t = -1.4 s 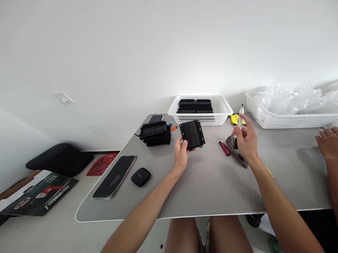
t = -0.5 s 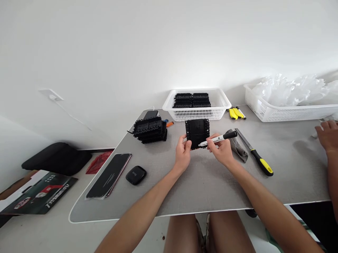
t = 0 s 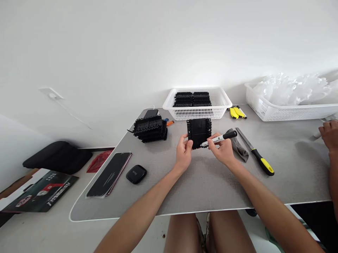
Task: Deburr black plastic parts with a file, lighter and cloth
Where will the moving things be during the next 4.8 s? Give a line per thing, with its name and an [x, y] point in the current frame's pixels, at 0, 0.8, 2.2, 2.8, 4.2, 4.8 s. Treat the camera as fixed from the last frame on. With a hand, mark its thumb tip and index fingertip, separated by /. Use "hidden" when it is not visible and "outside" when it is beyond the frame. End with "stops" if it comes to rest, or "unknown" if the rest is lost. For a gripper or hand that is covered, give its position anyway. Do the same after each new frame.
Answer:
black plastic part: [199, 133] [200, 133] [199, 135] [205, 139] [202, 137] [198, 136]
white marker with black cap: [219, 138] [220, 136] [223, 141] [226, 139] [243, 125] [250, 152]
left hand: [193, 140]/[192, 136] [194, 140]/[193, 136] [194, 138]/[194, 138] [200, 142]/[199, 140] [194, 140]/[194, 139] [191, 138]/[191, 138]
right hand: [208, 140]/[208, 144] [210, 138]/[210, 143] [212, 139]/[211, 137] [215, 136]/[214, 131] [232, 131]/[238, 117] [251, 165]/[242, 157]

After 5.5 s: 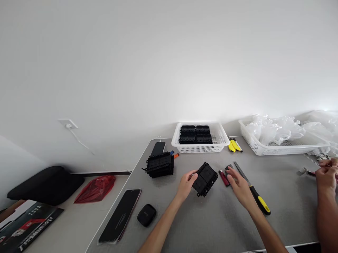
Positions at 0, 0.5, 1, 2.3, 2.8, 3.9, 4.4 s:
black plastic part: [205, 179] [195, 150] [189, 137] stops
black plastic part: [159, 160] [159, 160] [159, 160] [162, 160] [178, 157] [208, 174] [209, 173]
white marker with black cap: [250, 192] [252, 196] [255, 201] stops
left hand: [198, 174]/[202, 173] [186, 145]/[183, 145] [184, 132]/[182, 131] [160, 170]/[162, 153] [177, 168]/[174, 146] [201, 180]/[195, 166] [196, 176]/[197, 174]
right hand: [229, 177]/[227, 170] [204, 148]/[205, 152] [193, 133]/[194, 134] [220, 176]/[215, 172] [224, 187]/[220, 181] [219, 171]/[216, 175] [220, 170]/[215, 173]

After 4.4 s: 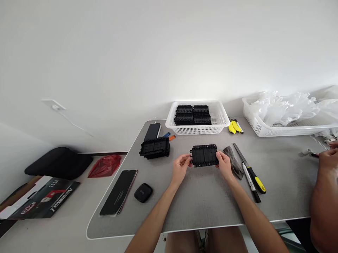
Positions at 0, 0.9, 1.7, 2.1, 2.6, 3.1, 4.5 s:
black plastic part: [204, 155] [202, 155] [197, 157] [197, 159] [197, 162] [200, 165] [203, 167]
red lighter: hidden hidden [220, 156] [219, 154] [218, 151] [217, 148] [215, 152]
left hand: [190, 158]/[192, 156] [197, 162]/[193, 154] [197, 162]/[192, 154] [198, 164]/[193, 155] [198, 163]/[192, 153] [198, 163]/[191, 153] [200, 166]/[194, 154]
right hand: [217, 152]/[212, 155] [214, 154]/[209, 155] [218, 162]/[222, 160] [224, 157]/[225, 156] [223, 151]/[225, 154] [216, 150]/[211, 150] [212, 152]/[213, 158]

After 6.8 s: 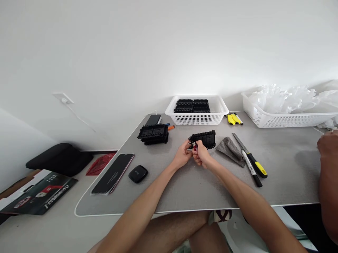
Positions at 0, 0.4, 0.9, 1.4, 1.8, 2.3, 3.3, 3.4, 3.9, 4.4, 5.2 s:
black plastic part: [203, 139] [202, 139] [200, 138] [199, 138] [202, 138] [204, 139] [200, 139] [200, 138] [190, 134] [204, 140] [200, 141]
red lighter: [195, 148] [200, 145] [210, 140] [213, 142] [196, 148] [196, 146] [210, 139] [213, 139] [212, 136] [220, 134] [215, 134]
left hand: [198, 153]/[196, 140] [198, 152]/[196, 140] [197, 150]/[194, 139] [197, 150]/[193, 139] [199, 152]/[195, 141] [198, 153]/[197, 141] [198, 150]/[194, 139] [198, 150]/[194, 139] [194, 147]/[187, 136] [197, 150]/[196, 139] [199, 154]/[197, 141]
right hand: [196, 143]/[197, 151] [201, 141]/[202, 148] [211, 136]/[212, 143] [214, 131]/[213, 143] [196, 142]/[198, 152] [197, 142]/[199, 150] [211, 135]/[213, 143] [213, 134]/[214, 143] [205, 132]/[208, 135] [211, 130]/[211, 133] [208, 132]/[207, 134]

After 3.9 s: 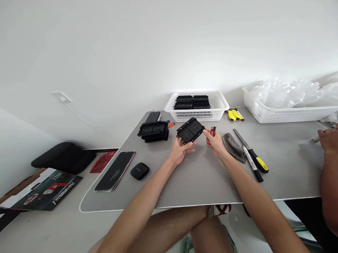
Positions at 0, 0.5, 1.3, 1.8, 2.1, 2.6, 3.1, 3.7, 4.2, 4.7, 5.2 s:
black plastic part: [190, 131] [205, 136] [201, 138] [197, 135] [197, 135] [202, 136] [202, 136] [200, 136] [192, 132] [193, 133] [199, 135]
red lighter: [213, 132] [221, 130] [215, 130] [212, 133] [205, 143] [204, 142] [205, 142] [207, 141] [215, 131] [213, 133] [218, 132]
left hand: [194, 143]/[188, 133] [197, 146]/[196, 136] [200, 150]/[197, 137] [197, 147]/[193, 136] [198, 149]/[195, 138] [198, 151]/[198, 140] [199, 151]/[199, 140] [198, 150]/[196, 140] [194, 144]/[188, 135] [193, 142]/[188, 133] [196, 145]/[193, 133]
right hand: [205, 129]/[208, 131] [212, 126]/[211, 129] [208, 128]/[207, 130] [213, 127]/[211, 136] [201, 134]/[204, 143] [200, 137]/[203, 144] [201, 136]/[203, 143] [206, 133]/[205, 140] [206, 129]/[208, 134] [205, 133]/[206, 134] [210, 130]/[210, 129]

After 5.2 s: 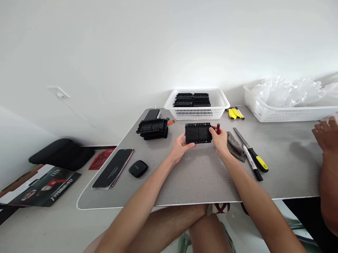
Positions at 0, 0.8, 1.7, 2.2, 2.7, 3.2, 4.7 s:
black plastic part: [198, 133] [194, 130] [203, 135] [200, 133] [198, 132] [202, 134] [190, 128]
red lighter: [218, 130] hidden [198, 142] [206, 139] [213, 135] [198, 141] [215, 130]
left hand: [196, 143]/[192, 131] [193, 141]/[190, 134] [200, 147]/[198, 136] [198, 144]/[196, 136] [196, 142]/[194, 134] [199, 146]/[197, 135] [191, 139]/[188, 131]

